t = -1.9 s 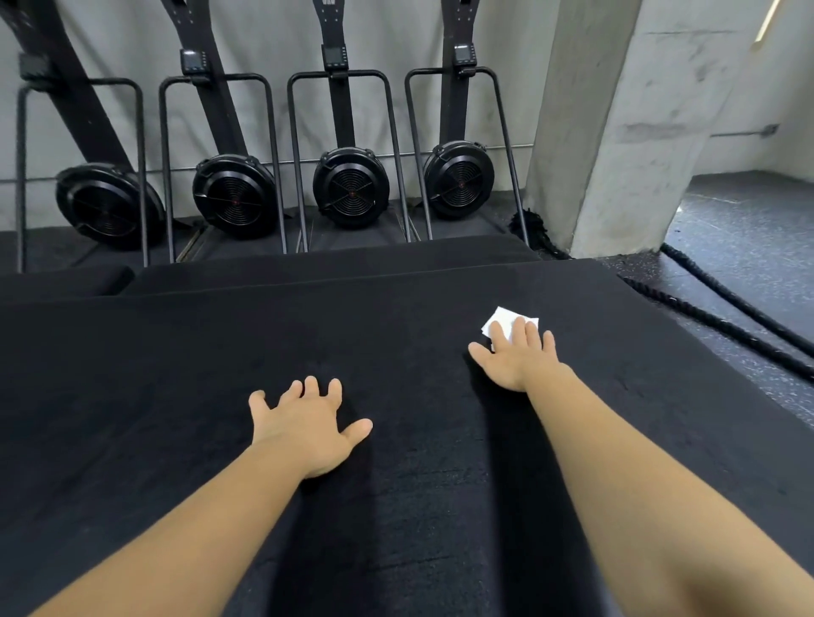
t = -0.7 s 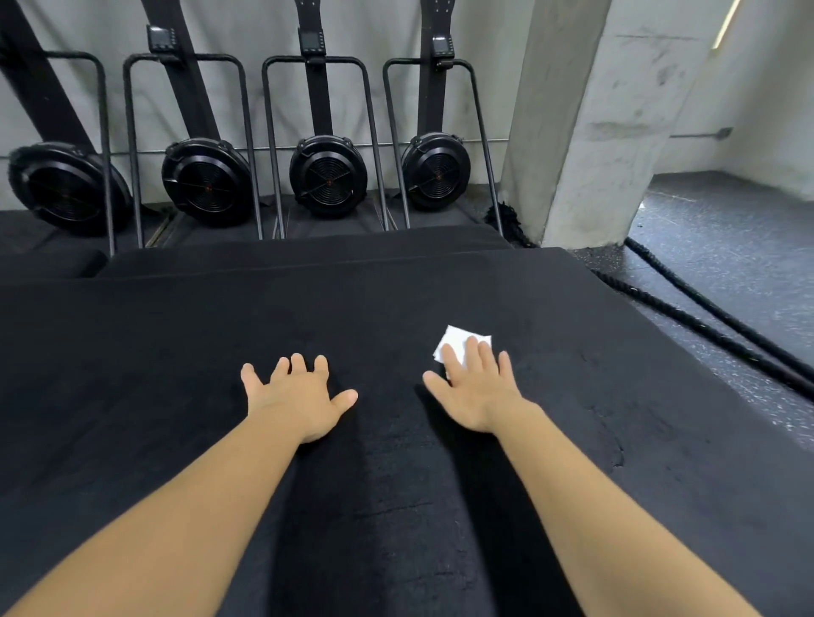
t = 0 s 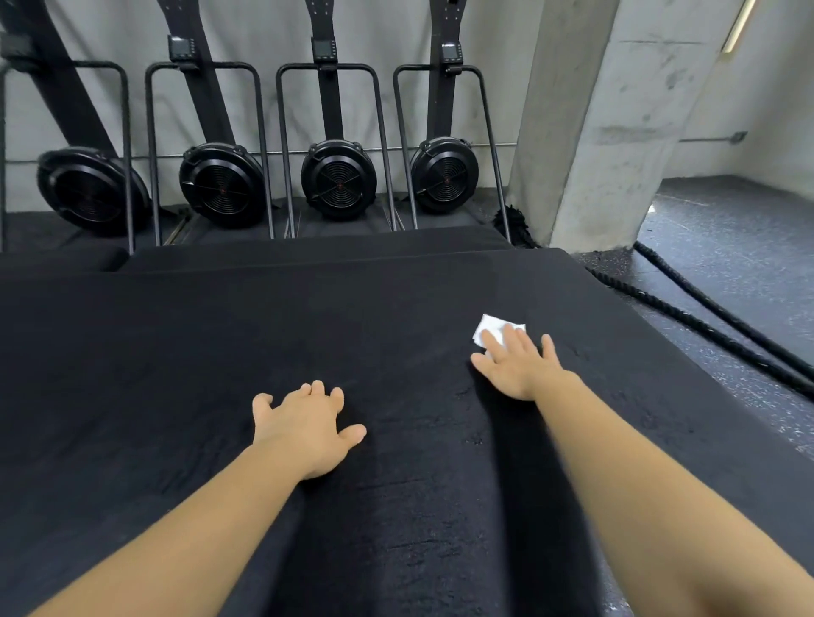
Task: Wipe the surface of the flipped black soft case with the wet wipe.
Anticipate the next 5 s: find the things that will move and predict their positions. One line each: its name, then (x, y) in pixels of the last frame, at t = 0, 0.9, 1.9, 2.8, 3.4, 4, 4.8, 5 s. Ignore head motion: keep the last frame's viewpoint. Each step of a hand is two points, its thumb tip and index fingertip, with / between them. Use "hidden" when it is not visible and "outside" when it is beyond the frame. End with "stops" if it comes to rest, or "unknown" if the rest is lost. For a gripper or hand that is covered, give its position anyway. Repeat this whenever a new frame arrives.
white folded wet wipe: (499, 335) (438, 369) (399, 422) (457, 433) (516, 402) (466, 473) (543, 453) (482, 504)
left hand: (359, 417)/(338, 383) (360, 419)/(337, 388) (342, 449)/(335, 424) (356, 477)/(340, 427) (355, 475)/(339, 424) (352, 472)/(337, 435) (376, 528)/(363, 471) (377, 529)/(364, 475)
right hand: (478, 354)/(481, 340) (428, 396)/(422, 365) (369, 471)/(382, 414) (413, 474)/(435, 422) (495, 430)/(495, 402) (417, 521)/(441, 457) (495, 484)/(517, 440) (422, 554)/(462, 479)

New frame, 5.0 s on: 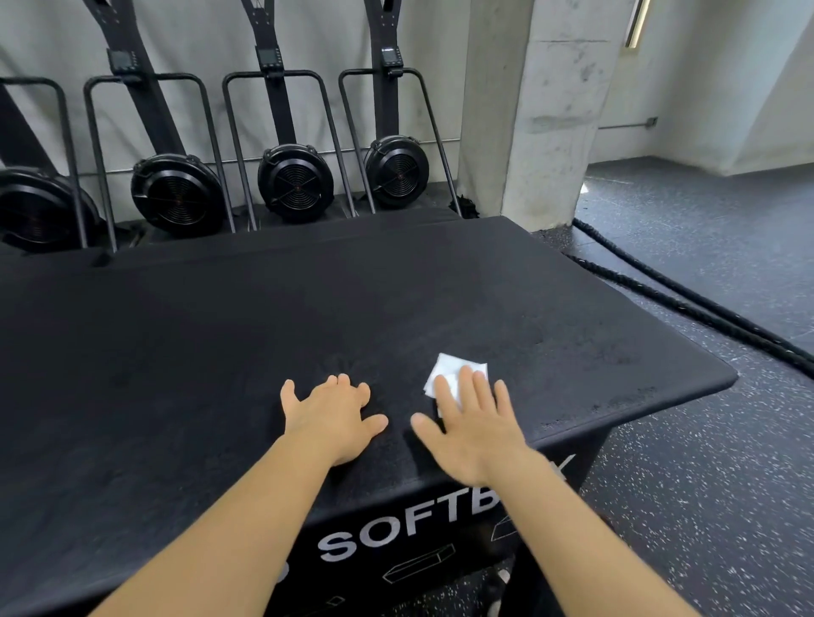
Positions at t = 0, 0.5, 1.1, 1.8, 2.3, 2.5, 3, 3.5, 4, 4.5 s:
white folded wet wipe: (455, 379) (492, 363) (439, 414) (549, 372) (493, 418) (588, 384) (609, 374) (560, 368) (573, 350) (537, 348)
left hand: (381, 408)/(365, 381) (381, 407)/(365, 383) (380, 407)/(364, 385) (381, 407)/(365, 380) (401, 402)/(387, 373) (456, 398)/(426, 365) (463, 398)/(432, 371) (465, 400)/(435, 372) (463, 400)/(432, 375) (464, 400)/(432, 379)
right hand: (416, 414)/(440, 370) (475, 390)/(476, 359) (386, 463)/(429, 404) (510, 400)/(536, 364) (487, 466)/(476, 409) (580, 416)/(571, 375) (568, 394)/(589, 372) (546, 400)/(541, 363) (535, 370)/(551, 345) (531, 374)/(520, 350)

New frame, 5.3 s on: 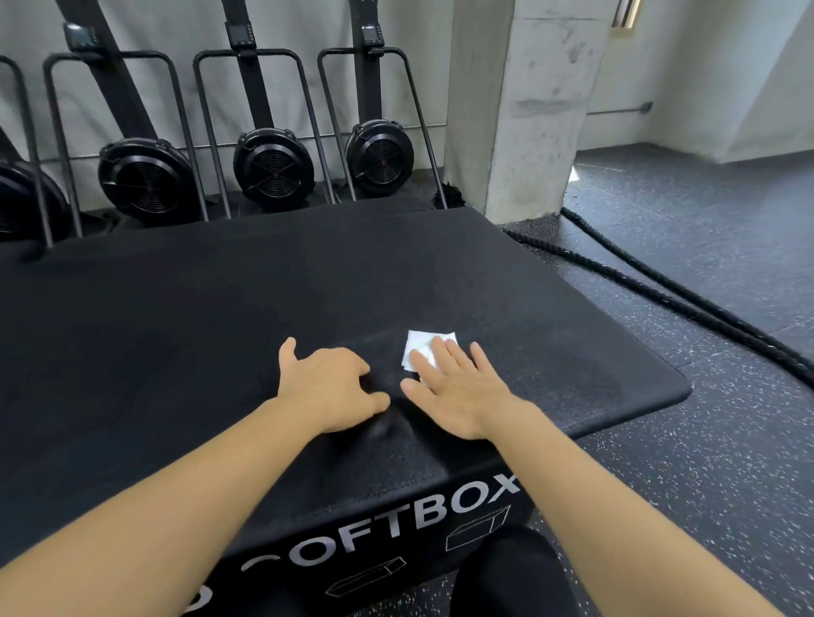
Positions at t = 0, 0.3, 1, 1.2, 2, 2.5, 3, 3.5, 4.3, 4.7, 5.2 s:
white folded wet wipe: (430, 352) (502, 311) (411, 329) (447, 305) (421, 313) (472, 275) (431, 300) (452, 267) (401, 303) (453, 257) (434, 255)
left hand: (387, 388)/(364, 381) (398, 354)/(365, 310) (401, 370)/(363, 315) (403, 372)/(363, 313) (403, 372)/(363, 314) (402, 371)/(363, 310) (404, 372)/(363, 313) (402, 372)/(364, 310) (406, 371)/(364, 323) (405, 351)/(362, 334) (395, 307)/(352, 259)
right hand: (408, 380)/(413, 347) (485, 333)/(486, 311) (397, 353)/(399, 325) (438, 323)/(431, 308) (399, 332)/(405, 312) (461, 288)/(458, 277) (406, 321)/(416, 304) (443, 281)/(440, 275) (390, 320)/(389, 301) (442, 271)/(439, 261) (414, 274)/(422, 256)

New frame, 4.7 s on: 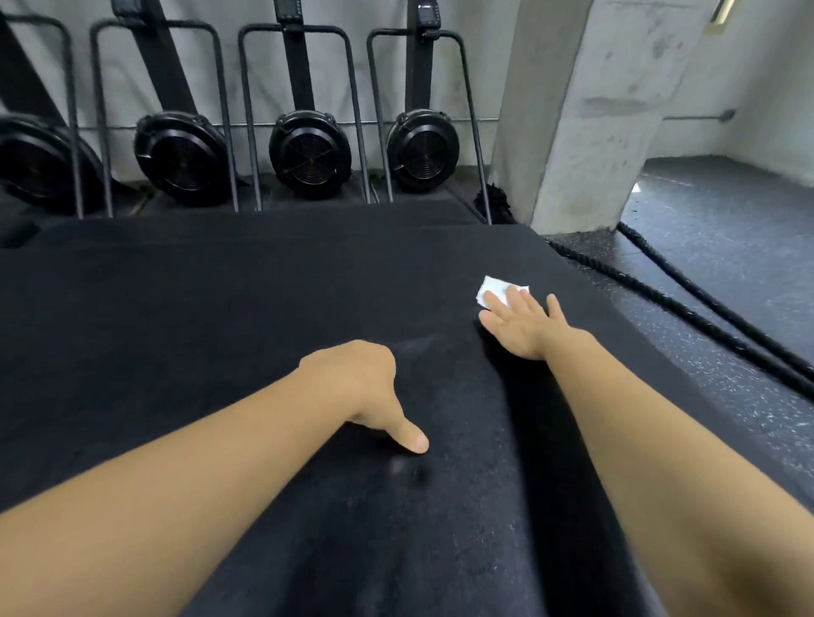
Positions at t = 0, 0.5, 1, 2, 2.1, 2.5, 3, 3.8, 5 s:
white folded wet wipe: (502, 295) (478, 290) (478, 275) (462, 265) (493, 257) (460, 260) (467, 249) (447, 245) (472, 225)
left hand: (427, 443)/(371, 405) (420, 364)/(372, 287) (416, 369)/(373, 294) (415, 375)/(370, 298) (415, 374)/(370, 298) (416, 372)/(370, 297) (447, 336)/(384, 279) stops
right hand: (487, 314)/(483, 297) (450, 315)/(462, 289) (471, 299)/(465, 276) (456, 288)/(451, 267) (485, 279)/(481, 260) (434, 285)/(451, 264) (458, 273)/(455, 252) (443, 265)/(433, 249) (465, 241)/(460, 230)

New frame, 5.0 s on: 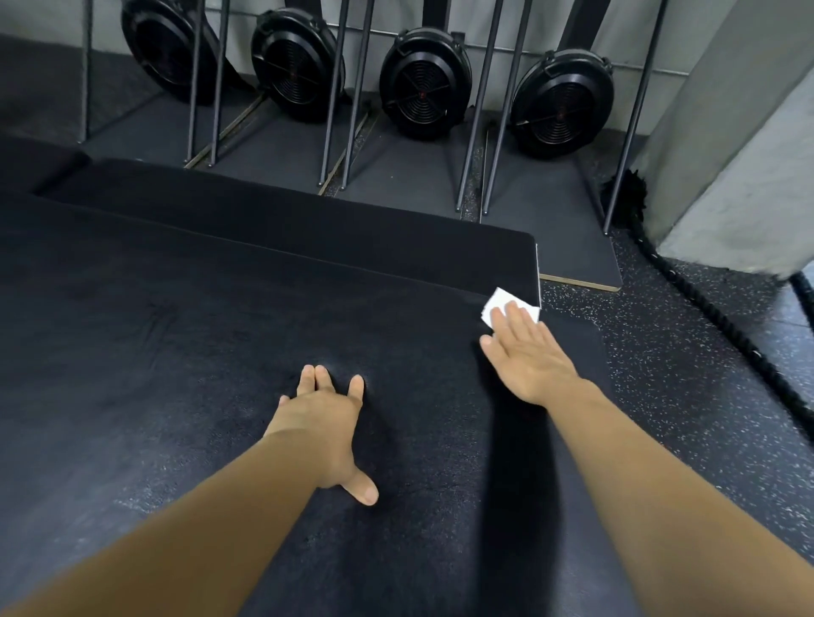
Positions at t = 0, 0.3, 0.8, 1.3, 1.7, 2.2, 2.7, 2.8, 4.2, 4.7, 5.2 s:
white folded wet wipe: (510, 312) (491, 307) (465, 297) (465, 344) (499, 321) (572, 333) (540, 353) (567, 342) (579, 416) (563, 434) (567, 484)
left hand: (373, 497)/(357, 369) (373, 498)/(356, 369) (373, 499)/(357, 371) (381, 490)/(356, 370) (416, 469)/(353, 373) (417, 468)/(351, 379) (416, 469)/(350, 388) (416, 469)/(350, 388) (415, 469)/(351, 403) (398, 497)/(371, 407) (430, 608)/(415, 493)
right hand: (487, 336)/(496, 307) (451, 319)/(481, 299) (442, 315)/(451, 289) (430, 381)/(452, 338) (472, 348)/(482, 316) (529, 338)/(557, 323) (502, 377)/(524, 344) (530, 354)/(554, 332) (509, 413)/(570, 403) (505, 453)/(554, 420) (495, 498)/(555, 467)

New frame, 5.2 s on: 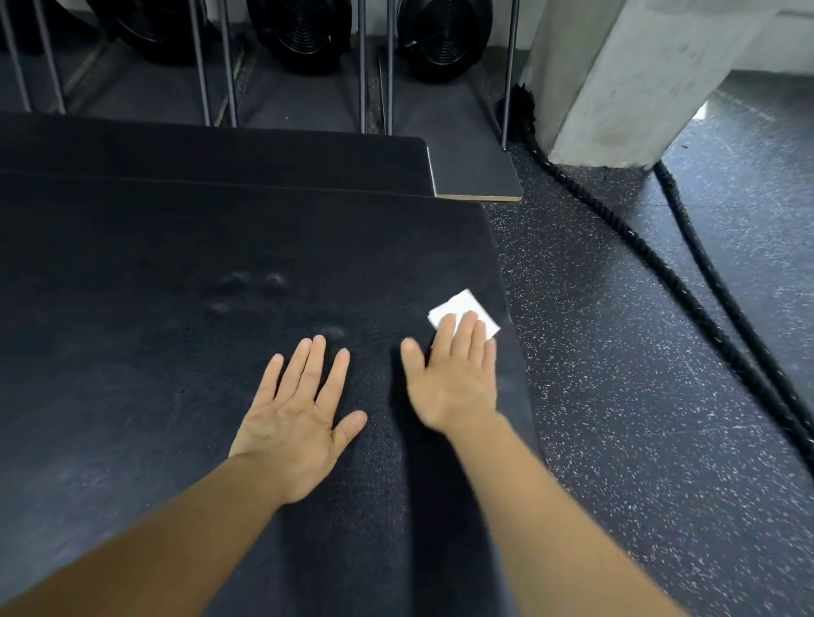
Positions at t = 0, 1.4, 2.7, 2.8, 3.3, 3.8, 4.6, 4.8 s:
white folded wet wipe: (463, 318) (445, 389) (512, 388) (515, 394) (448, 515) (524, 432) (525, 495) (531, 463)
left hand: (360, 411)/(338, 343) (361, 408)/(340, 346) (362, 407)/(342, 350) (362, 406)/(342, 348) (358, 505)/(342, 433) (352, 570)/(351, 478) (345, 573)/(347, 481) (343, 575)/(346, 483)
right hand: (408, 341)/(455, 312) (384, 409)/(442, 376) (458, 391)/(518, 379) (456, 396)/(517, 384) (362, 548)/(439, 503) (474, 447)/(526, 424) (464, 526)/(512, 474) (491, 488)/(533, 449)

